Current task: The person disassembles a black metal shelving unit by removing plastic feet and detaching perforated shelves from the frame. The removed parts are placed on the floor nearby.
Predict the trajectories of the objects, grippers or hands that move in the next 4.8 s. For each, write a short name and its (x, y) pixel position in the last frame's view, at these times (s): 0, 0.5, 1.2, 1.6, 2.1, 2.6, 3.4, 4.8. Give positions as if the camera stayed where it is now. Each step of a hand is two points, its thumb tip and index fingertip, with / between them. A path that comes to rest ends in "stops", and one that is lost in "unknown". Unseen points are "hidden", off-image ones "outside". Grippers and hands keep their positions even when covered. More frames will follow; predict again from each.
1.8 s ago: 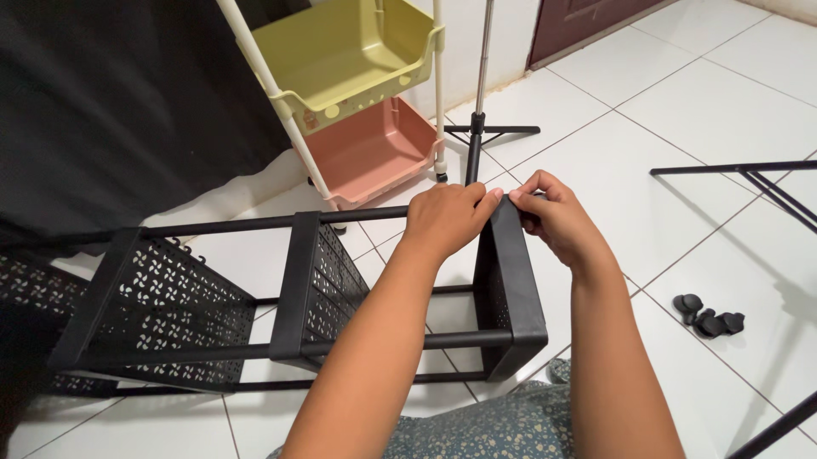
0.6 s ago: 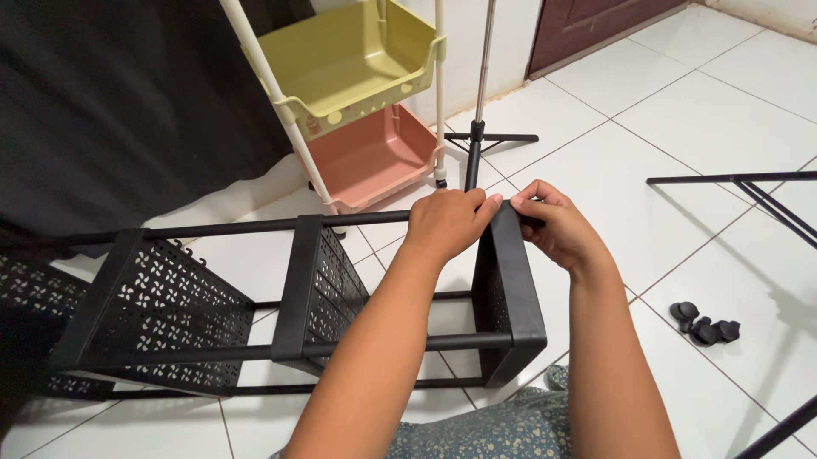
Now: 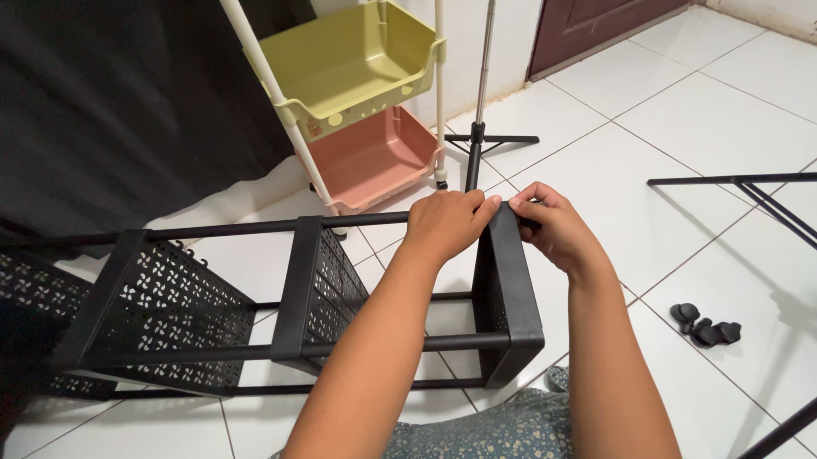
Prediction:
black shelving unit with perforated shelves: (300, 305) (300, 305) (300, 303) (298, 304) (310, 294) (317, 289) (313, 273) (313, 273)
black plastic caster wheel: (530, 218) (530, 219) (539, 210) (538, 211) (565, 204) (557, 203) (703, 231) (733, 335)
left hand: (495, 199)/(477, 217) (495, 199)/(476, 215) (495, 199)/(476, 216) (495, 198)/(476, 215) (492, 168)/(477, 181) (486, 151)/(478, 148) (661, 214)/(671, 198) (670, 331)/(675, 306)
right hand: (515, 199)/(520, 204) (515, 199)/(520, 204) (512, 198)/(526, 203) (511, 199)/(522, 205) (543, 187)/(552, 196) (539, 186)/(547, 195) (684, 228)/(690, 209) (695, 345)/(720, 333)

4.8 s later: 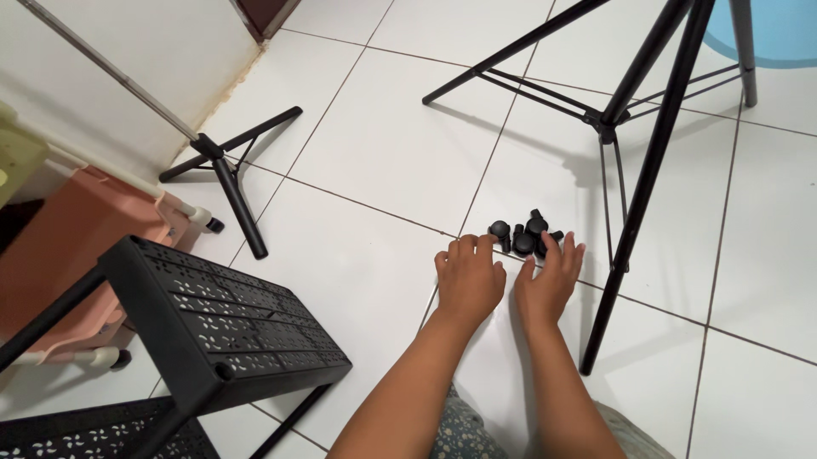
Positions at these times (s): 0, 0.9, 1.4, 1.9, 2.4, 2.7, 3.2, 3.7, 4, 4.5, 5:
black plastic caster wheel: (548, 242) (561, 218) (545, 227) stops
left hand: (497, 269)/(491, 240) (492, 269)/(488, 240) (487, 264)/(478, 232) (482, 254)/(461, 224) (546, 288)/(534, 247) (588, 340)/(569, 284) (626, 456)/(604, 397) (554, 404)/(539, 363) (413, 335)/(399, 301) outside outside
right hand: (529, 260)/(544, 235) (498, 229)/(536, 198) (477, 233)/(488, 200) (485, 251)/(484, 212) (560, 304)/(551, 237) (604, 355)/(599, 277) (646, 457)/(635, 374) (584, 394)/(554, 314) (447, 320)/(407, 240) (190, 233)/(164, 138) (84, 156)/(48, 75)

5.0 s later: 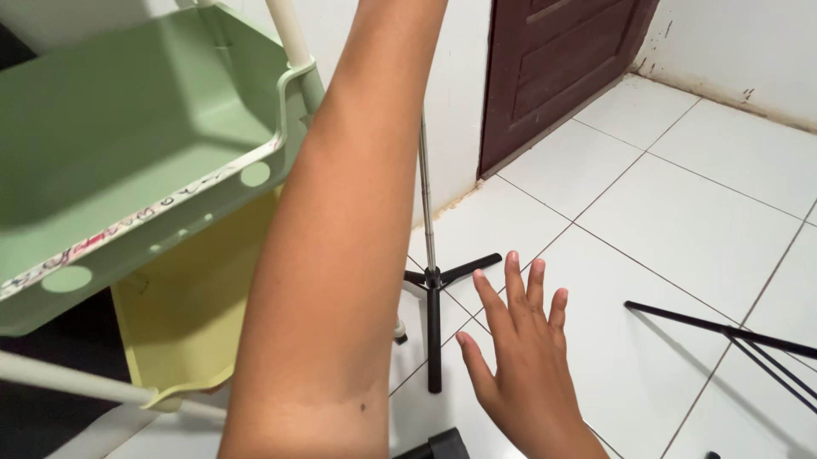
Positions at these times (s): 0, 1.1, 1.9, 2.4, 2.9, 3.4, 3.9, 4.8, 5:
black shelving unit with perforated shelves: (431, 448) (431, 448) outside outside outside outside outside outside outside
left hand: (419, 66)/(403, 43) (470, 340)/(471, 278) outside outside outside outside outside outside outside
right hand: (462, 337)/(480, 275) (489, 428)/(518, 353) outside outside outside outside outside outside outside

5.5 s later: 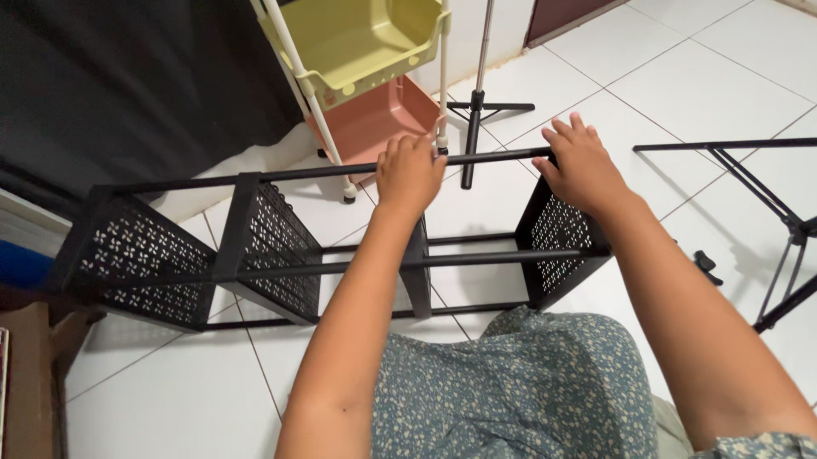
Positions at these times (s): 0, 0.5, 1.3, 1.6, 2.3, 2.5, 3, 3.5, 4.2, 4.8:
right hand: (538, 163)/(547, 132) (533, 156)/(529, 147) (540, 158)/(544, 146) (539, 157)/(545, 150) (539, 154)/(555, 153) (540, 158)/(550, 150) (542, 155)/(555, 151) (542, 148)/(554, 143) (546, 150)/(554, 139) (532, 159)/(535, 127)

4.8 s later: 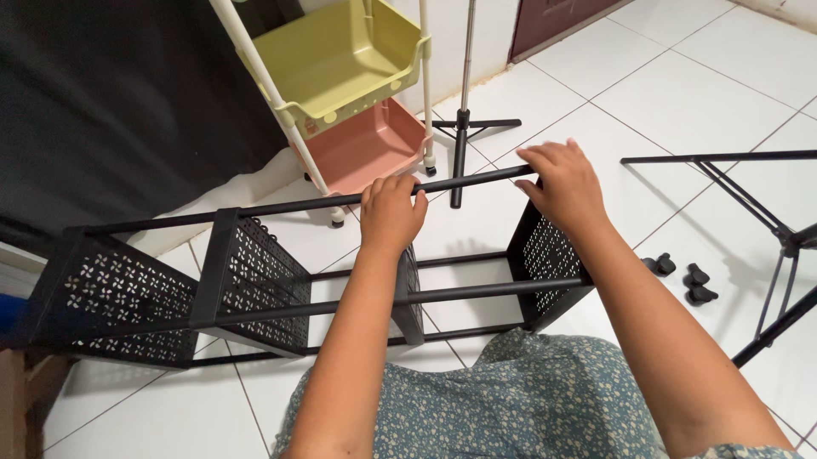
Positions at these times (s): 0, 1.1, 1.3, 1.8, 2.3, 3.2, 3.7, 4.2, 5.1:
right hand: (520, 184)/(522, 153) (515, 180)/(514, 164) stops

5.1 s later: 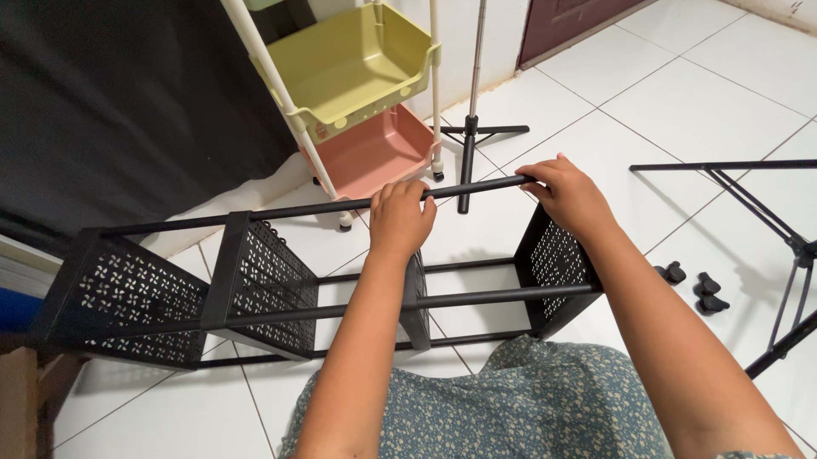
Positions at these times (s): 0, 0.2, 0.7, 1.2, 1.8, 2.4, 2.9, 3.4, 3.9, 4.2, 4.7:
left hand: (430, 200)/(424, 191) (430, 200)/(425, 191) (439, 193)/(424, 190) (441, 187)/(425, 187) (416, 182)/(406, 187) (401, 177)/(398, 190) stops
right hand: (524, 186)/(519, 172) (524, 187)/(519, 172) (523, 186)/(522, 171) (526, 184)/(523, 169) (445, 196)/(450, 179) (412, 193)/(427, 190) (412, 189)/(422, 188) (411, 187)/(416, 187) (423, 207)/(414, 188) (418, 197)/(417, 187) (415, 191)/(417, 186)

